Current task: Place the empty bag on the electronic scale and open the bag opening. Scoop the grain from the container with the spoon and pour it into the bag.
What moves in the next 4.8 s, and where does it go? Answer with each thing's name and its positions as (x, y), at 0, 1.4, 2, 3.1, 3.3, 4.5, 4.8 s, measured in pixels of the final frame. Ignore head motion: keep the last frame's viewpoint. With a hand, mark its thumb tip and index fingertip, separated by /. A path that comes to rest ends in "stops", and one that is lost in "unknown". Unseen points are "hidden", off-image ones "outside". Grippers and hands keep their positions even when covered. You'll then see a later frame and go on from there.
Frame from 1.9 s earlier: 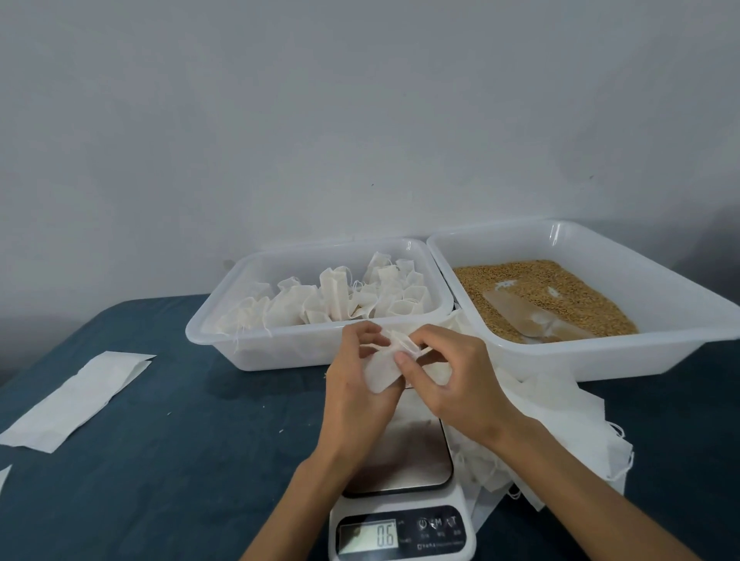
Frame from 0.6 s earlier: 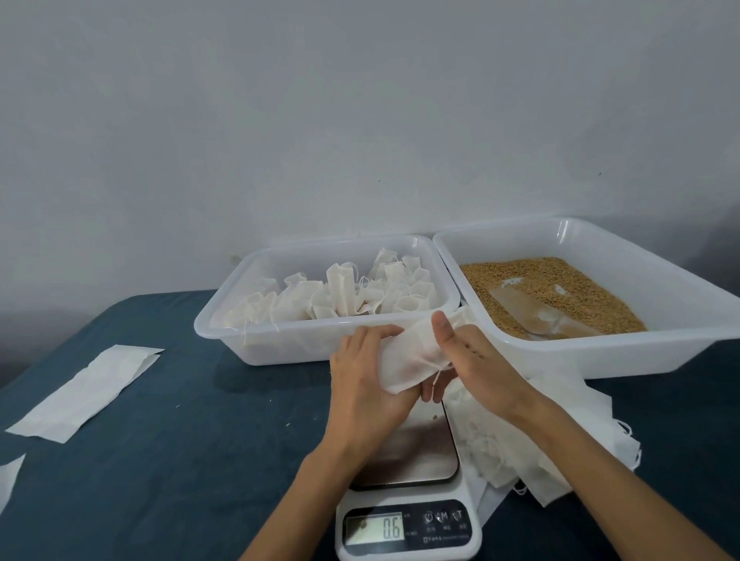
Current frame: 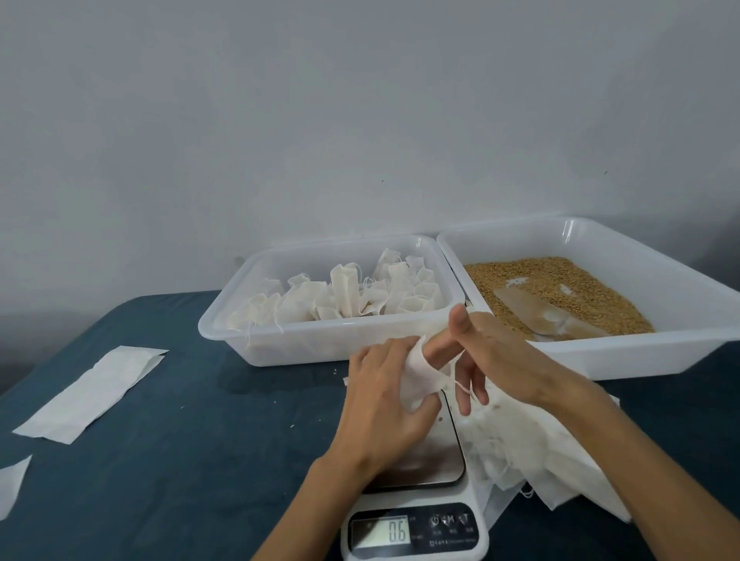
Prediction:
white drawstring bag: (421, 372) (401, 375) (390, 369) (386, 367) (386, 368) (405, 382) (406, 382)
clear plastic scoop: (538, 312) (570, 282) (549, 321) (561, 322) (554, 317) (465, 320) (461, 321)
left hand: (432, 390)/(425, 346) (431, 380)/(420, 360) (422, 372)/(411, 353) (422, 370)/(410, 347) (427, 373)/(413, 349) (445, 385)/(427, 357) (446, 386)/(428, 357)
right hand: (453, 302)/(413, 375) (600, 301)/(615, 290) (595, 318)/(578, 308) (610, 336)/(602, 324) (601, 327)/(598, 318) (503, 304)/(474, 284) (496, 300)/(469, 282)

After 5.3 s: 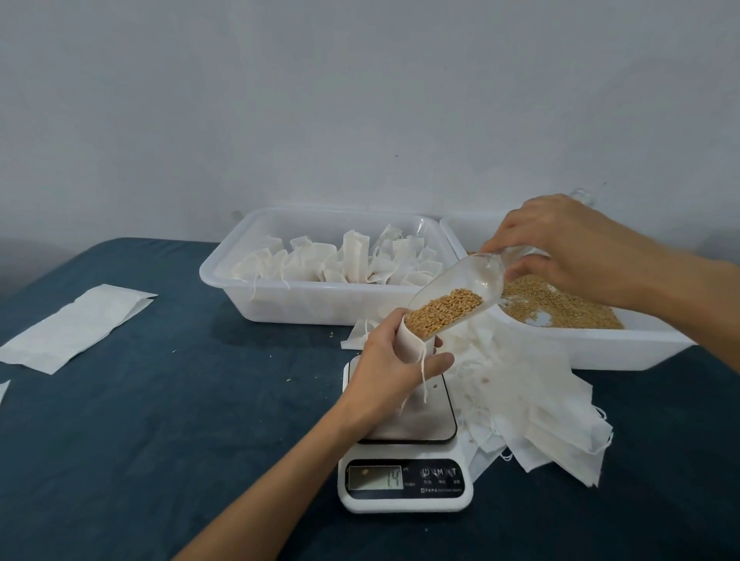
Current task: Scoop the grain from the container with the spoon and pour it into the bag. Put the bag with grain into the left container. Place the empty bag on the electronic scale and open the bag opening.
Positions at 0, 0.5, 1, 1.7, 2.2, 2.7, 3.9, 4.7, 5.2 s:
white drawstring bag: (413, 349) (414, 351) (409, 356) (410, 360) (403, 335) (265, 210) (240, 254) stops
clear plastic scoop: (462, 295) (464, 297) (463, 298) (470, 298) (524, 312) hidden (533, 310) stops
white drawstring bag: hidden hidden hidden hidden hidden (384, 333) (388, 335) (437, 312) (428, 314)
left hand: (448, 357)/(431, 330) (447, 359)/(429, 321) (447, 356)/(429, 318) (441, 361)/(432, 329) (401, 301)/(422, 316) (253, 196)/(275, 194) (354, 322)/(368, 318) (381, 296)/(404, 286) (366, 293)/(388, 285)
right hand: (504, 273)/(481, 249) (504, 279)/(482, 256) (505, 281)/(482, 258) (511, 306)/(499, 287) (560, 325)/(555, 321) (484, 279)/(476, 274) (440, 319)/(432, 312) (461, 290)/(422, 302) (442, 314)/(430, 309)

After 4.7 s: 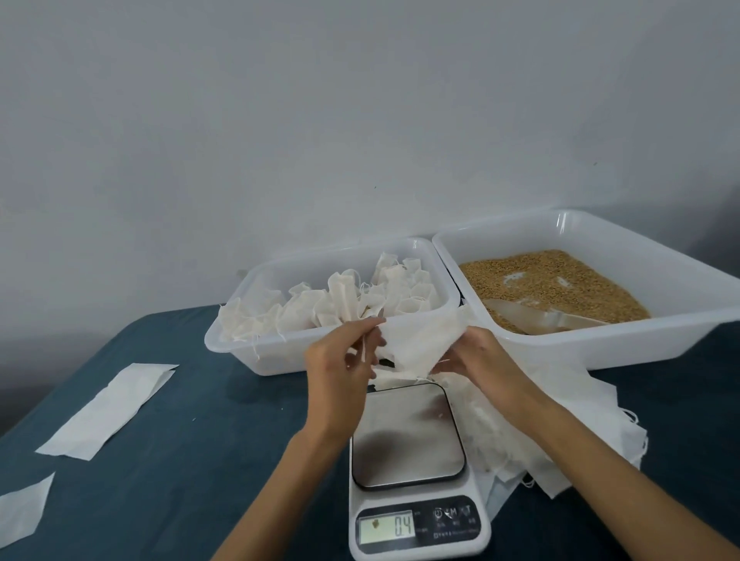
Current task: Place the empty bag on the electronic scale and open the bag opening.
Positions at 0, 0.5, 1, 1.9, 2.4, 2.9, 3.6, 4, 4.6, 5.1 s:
white drawstring bag: (419, 344) (414, 345) (412, 362) (411, 378) (408, 363) (408, 344) (404, 343) (405, 345) (409, 349) (408, 359)
left hand: (367, 334)/(386, 320) (355, 333)/(375, 321) (392, 355)/(390, 374) (400, 359)/(413, 367) (402, 352)/(410, 350) (390, 352)/(374, 324) (376, 353)/(394, 344) (377, 349)/(386, 335) (381, 347)/(387, 341) (414, 364)/(406, 317)
right hand: (437, 317)/(410, 333) (431, 341)/(419, 338) (421, 350)/(436, 322) (398, 368)/(412, 356) (419, 339)/(409, 370) (426, 341)/(420, 331) (430, 330)/(431, 342) (421, 339)/(430, 367) (427, 342)/(458, 373) (424, 334)/(459, 362)

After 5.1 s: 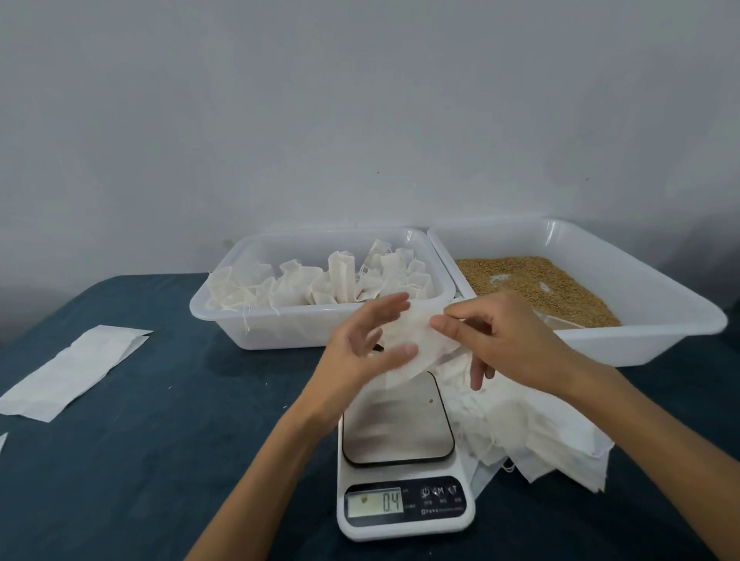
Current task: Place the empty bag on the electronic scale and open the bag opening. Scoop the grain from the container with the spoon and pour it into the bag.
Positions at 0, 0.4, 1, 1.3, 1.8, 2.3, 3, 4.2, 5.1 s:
clear plastic scoop: (520, 314) (520, 314) (522, 281) (511, 275) (546, 318) (527, 307) (492, 302) (453, 312) (451, 315)
white drawstring bag: (414, 341) (404, 354) (402, 347) (398, 346) (396, 344) (400, 347) (400, 358) (402, 364) (401, 365)
left hand: (417, 347)/(411, 301) (426, 370)/(424, 342) (437, 354)/(429, 337) (434, 354)/(425, 340) (431, 351)/(421, 334) (433, 356)/(431, 344) (433, 367)/(425, 341) (442, 366)/(428, 339) (442, 366)/(423, 329)
right hand: (432, 317)/(460, 349) (487, 257)/(482, 275) (561, 303)/(571, 292) (562, 270)/(544, 266) (580, 311)/(561, 312) (581, 326)/(572, 314) (542, 310)/(521, 292) (504, 288)/(466, 270) (504, 284)/(461, 270)

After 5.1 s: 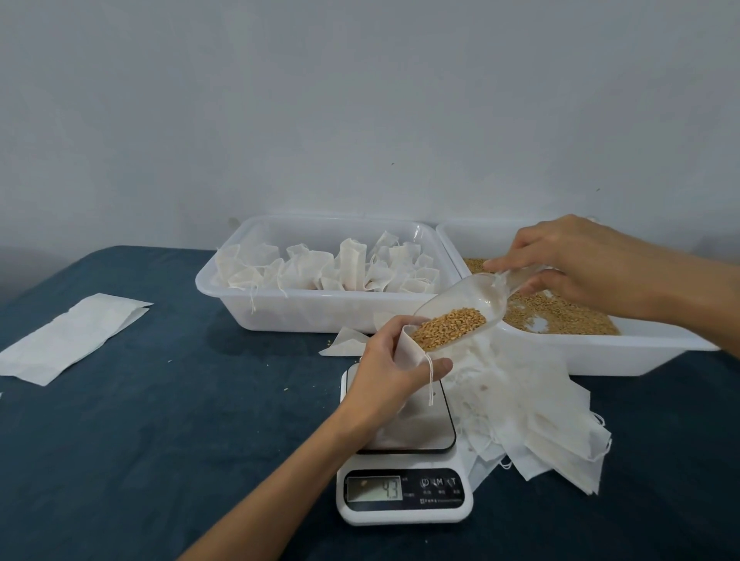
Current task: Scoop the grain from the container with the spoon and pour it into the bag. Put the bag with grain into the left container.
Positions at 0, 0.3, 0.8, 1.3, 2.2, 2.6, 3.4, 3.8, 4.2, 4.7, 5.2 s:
clear plastic scoop: (465, 310) (463, 310) (461, 310) (459, 313) (445, 312) (445, 308) (518, 315) (556, 312) stops
white drawstring bag: (409, 356) (409, 356) (408, 358) (409, 360) (403, 364) (399, 364) (410, 368) (403, 367) (412, 257) (370, 250) (355, 251)
left hand: (450, 360)/(433, 322) (451, 362)/(433, 322) (447, 364)/(434, 323) (447, 363)/(435, 322) (444, 359)/(428, 320) (438, 359)/(423, 321) (427, 354)/(424, 322) (398, 325)/(409, 313) (371, 230)/(387, 218) (324, 260)/(350, 246) (323, 280)/(351, 262)
right hand: (519, 283)/(477, 266) (517, 282)/(477, 265) (515, 282)/(475, 263) (514, 283)/(476, 266) (512, 275)/(472, 261) (509, 282)/(481, 267) (546, 318)/(555, 309) (460, 283)/(454, 276) (437, 321)/(430, 315) (442, 323)/(433, 314) (445, 322)/(437, 312)

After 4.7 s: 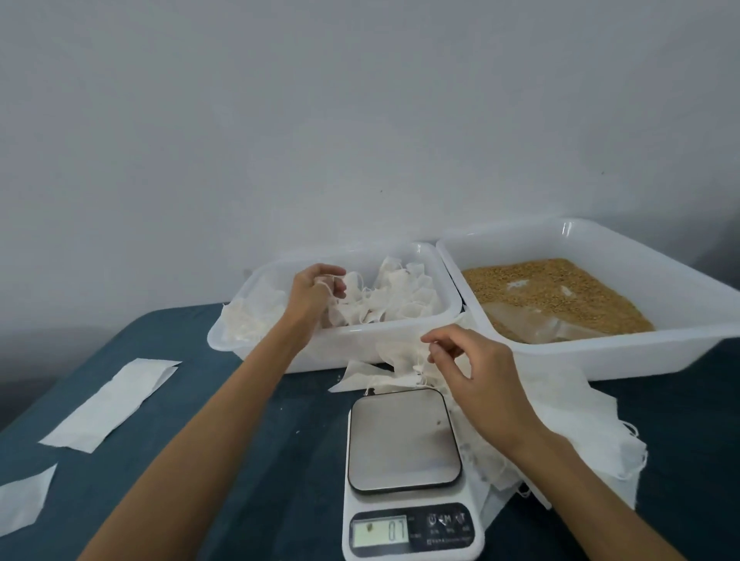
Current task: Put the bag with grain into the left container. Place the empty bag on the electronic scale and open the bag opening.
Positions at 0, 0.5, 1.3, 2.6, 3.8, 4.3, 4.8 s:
white drawstring bag: (328, 296) (311, 300) stops
white drawstring bag: (364, 377) (364, 377) (371, 354) (413, 354) (411, 342) (416, 347) (419, 371)
left hand: (320, 299)/(343, 282) (321, 319)/(347, 297) (339, 360)/(339, 372) (412, 362)/(411, 371) (405, 370)/(393, 389) (382, 361)/(367, 363) (417, 373)/(416, 366)
right hand: (433, 348)/(422, 340) (436, 346)/(426, 338) (430, 350)/(421, 344) (414, 362)/(434, 368) (438, 335)/(440, 320) (425, 356)/(440, 361) (401, 381)/(431, 384)

